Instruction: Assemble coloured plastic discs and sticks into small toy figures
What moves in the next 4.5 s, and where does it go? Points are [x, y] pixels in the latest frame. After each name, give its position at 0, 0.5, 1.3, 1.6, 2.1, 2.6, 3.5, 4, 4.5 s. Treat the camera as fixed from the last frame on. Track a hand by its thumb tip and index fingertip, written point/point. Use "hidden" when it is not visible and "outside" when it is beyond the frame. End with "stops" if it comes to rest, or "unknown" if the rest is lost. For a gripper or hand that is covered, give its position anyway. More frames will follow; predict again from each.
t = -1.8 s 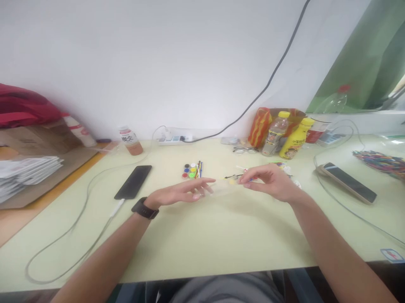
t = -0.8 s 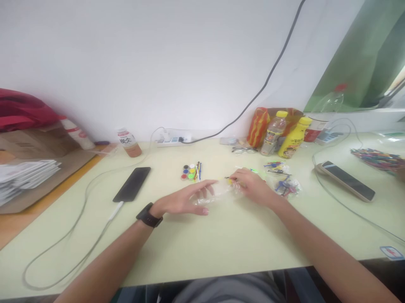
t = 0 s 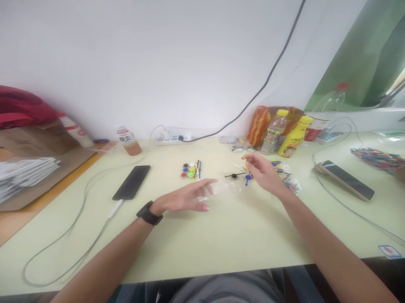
clear plastic zip bag: [221, 190] [221, 187] [222, 191] [222, 198] [218, 210] [210, 193] [210, 205] [214, 209] [214, 208]
yellow disc-and-stick toy: [244, 158] [235, 173] [227, 182] [224, 186] [216, 197] [205, 196] [202, 201] stops
black disc-and-stick toy: [234, 176] [234, 176] [234, 176] [234, 176] [234, 176] [234, 176] [238, 180] [230, 187] [223, 190]
left hand: [209, 210]/[218, 182] [211, 208]/[217, 179] [214, 211]/[221, 182] [210, 184]/[223, 185] [219, 192]/[226, 200] [209, 176]/[220, 186] [214, 188]/[221, 197] [218, 189]/[221, 201] [218, 188]/[217, 201]
right hand: [246, 164]/[244, 162] [241, 166]/[240, 169] [233, 177]/[230, 179] [231, 182]/[231, 183] [223, 192]/[224, 191] [241, 170]/[239, 171] [244, 178]/[245, 182] [235, 183]/[234, 187] [229, 185]/[232, 189]

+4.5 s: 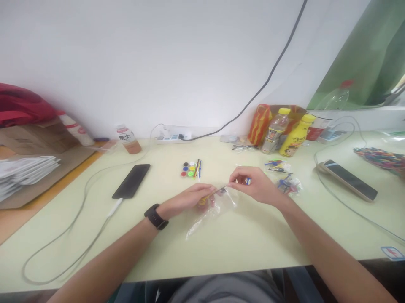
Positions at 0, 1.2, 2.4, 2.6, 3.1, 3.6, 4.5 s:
clear plastic zip bag: [214, 207] [215, 209] [223, 198] [223, 193] [219, 182] [216, 177] [210, 175]
yellow disc-and-stick toy: [203, 202] [204, 204] [206, 202] [205, 197] [207, 192] [206, 189] [206, 181]
black disc-and-stick toy: [222, 190] [215, 197] [212, 194] [209, 186] [207, 183] [206, 182] [205, 179]
blue disc-and-stick toy: [249, 180] [249, 180] [249, 180] [249, 180] [246, 166] [228, 142] [204, 167]
left hand: [218, 188]/[217, 201] [218, 189]/[219, 202] [217, 187]/[221, 196] [216, 194]/[221, 188] [215, 189]/[216, 181] stops
right hand: [229, 185]/[232, 188] [230, 188]/[230, 189] [246, 170]/[242, 167] [253, 172]/[247, 171] [252, 168]/[249, 169] [244, 146]/[238, 145] [214, 158]/[213, 163]

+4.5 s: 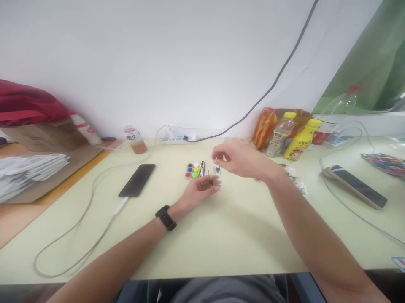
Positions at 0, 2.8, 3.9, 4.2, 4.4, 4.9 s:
blue disc-and-stick toy: [218, 169] [217, 177] [226, 175] [224, 186] [218, 182] [221, 189]
left hand: [221, 190]/[221, 180] [221, 189]/[220, 183] [221, 190]/[219, 183] [217, 182]/[217, 179] [215, 181]/[214, 174] [220, 189]/[218, 181]
right hand: [220, 160]/[218, 165] [247, 148]/[242, 150] [226, 166]/[227, 167] [213, 157]/[214, 162] [231, 142]/[228, 145] [251, 175]/[251, 170]

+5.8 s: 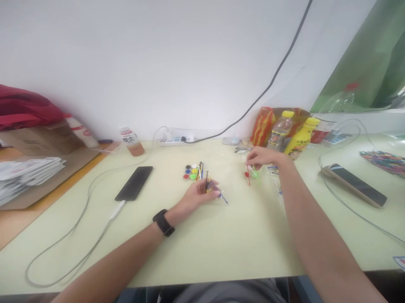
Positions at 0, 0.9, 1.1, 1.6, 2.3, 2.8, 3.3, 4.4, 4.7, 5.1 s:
red disc-and-stick toy: [247, 173] [240, 163] [244, 148] [233, 158] [225, 197] stops
white disc-and-stick toy: [252, 168] [250, 159] [255, 143] [241, 143] [229, 154] [228, 167] [224, 190] [228, 191] stops
green disc-and-stick toy: [256, 174] [256, 174] [256, 174] [256, 174] [256, 174] hidden hidden [251, 145] [230, 157] [221, 178]
left hand: [220, 193]/[218, 185] [220, 193]/[219, 186] [221, 194]/[220, 187] [221, 196]/[220, 186] [223, 197]/[221, 186] [223, 198]/[223, 186] [223, 198]/[224, 187] [224, 202]/[223, 189] stops
right hand: [245, 168]/[250, 168] [244, 155]/[252, 158] [251, 139]/[257, 145] [238, 143]/[249, 152] [233, 156]/[243, 162] [234, 163]/[237, 168] [232, 163]/[239, 169] [256, 141]/[257, 141] [246, 150]/[247, 149] [236, 169]/[231, 171]

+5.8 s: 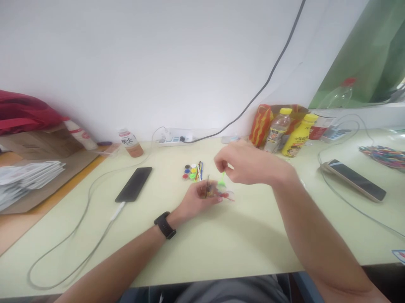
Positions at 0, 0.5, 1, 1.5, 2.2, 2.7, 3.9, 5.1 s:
clear plastic zip bag: [220, 187] [220, 187] [220, 188] [220, 188] [215, 181] [219, 186] [221, 204] [227, 208]
yellow disc-and-stick toy: [208, 194] [208, 194] [208, 193] [208, 193] [208, 195] [208, 197] [210, 218] [216, 217]
black disc-and-stick toy: [208, 189] [208, 188] [208, 187] [208, 187] [204, 180] [207, 190] [210, 209] [215, 209]
red disc-and-stick toy: [225, 194] [225, 195] [225, 195] [225, 195] [222, 188] [226, 195] [227, 220] [233, 221]
white disc-and-stick toy: [229, 193] [229, 192] [229, 192] [229, 192] [228, 192] [228, 191] [230, 212] [235, 214]
green disc-and-stick toy: [221, 183] [221, 187] [219, 188] [219, 189] [216, 182] [218, 193] [220, 214] [225, 216]
left hand: [225, 200]/[224, 190] [225, 200]/[224, 189] [225, 199]/[224, 186] [223, 199]/[222, 186] [215, 185]/[216, 175] [211, 183]/[216, 179] [214, 187]/[213, 189] [215, 190]/[213, 186]
right hand: [236, 170]/[229, 175] [233, 169]/[224, 175] [233, 174]/[225, 179] [228, 173]/[221, 181] [223, 172]/[222, 168] [224, 172]/[216, 164] [231, 180]/[234, 190] [231, 186]/[235, 188]

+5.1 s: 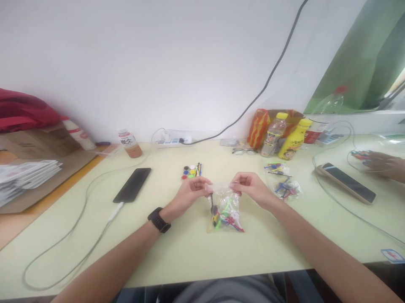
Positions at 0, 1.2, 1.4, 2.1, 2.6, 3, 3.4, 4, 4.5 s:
clear plastic zip bag: [225, 208] [222, 205] [223, 204] [222, 203] [220, 205] [221, 202] stops
yellow disc-and-stick toy: [215, 217] [210, 215] [212, 214] [211, 212] [209, 212] [211, 211] [211, 210] [210, 207] [210, 207]
black disc-and-stick toy: [214, 209] [211, 205] [212, 204] [212, 203] [211, 202] [211, 201] [211, 200] [210, 198] [210, 197]
blue disc-and-stick toy: [219, 218] [214, 214] [215, 213] [214, 212] [211, 212] [212, 209] stops
red disc-and-stick toy: [232, 221] [228, 216] [229, 216] [227, 214] [225, 215] [227, 214] [229, 211] [226, 208] [225, 208]
white disc-and-stick toy: [234, 214] [231, 210] [232, 209] [231, 207] [228, 208] [230, 207] [230, 204] [228, 202] [228, 202]
green disc-and-stick toy: [223, 216] [222, 210] [223, 210] [222, 208] [220, 208] [221, 212] [222, 210] [220, 203] [219, 203]
left hand: [214, 191]/[212, 187] [210, 185]/[208, 178] [211, 184]/[211, 180] [208, 183]/[209, 181] [208, 184]/[209, 182] [209, 184]/[209, 181] [209, 184]/[209, 181] [206, 180]/[207, 181] [208, 184]/[207, 183]
right hand: [229, 187]/[234, 188] [230, 182]/[228, 177] [230, 182]/[229, 180] [232, 184]/[228, 180] [233, 184]/[228, 184] [229, 183]/[228, 181] [231, 182]/[228, 181] [232, 181]/[228, 180] [232, 183]/[228, 184]

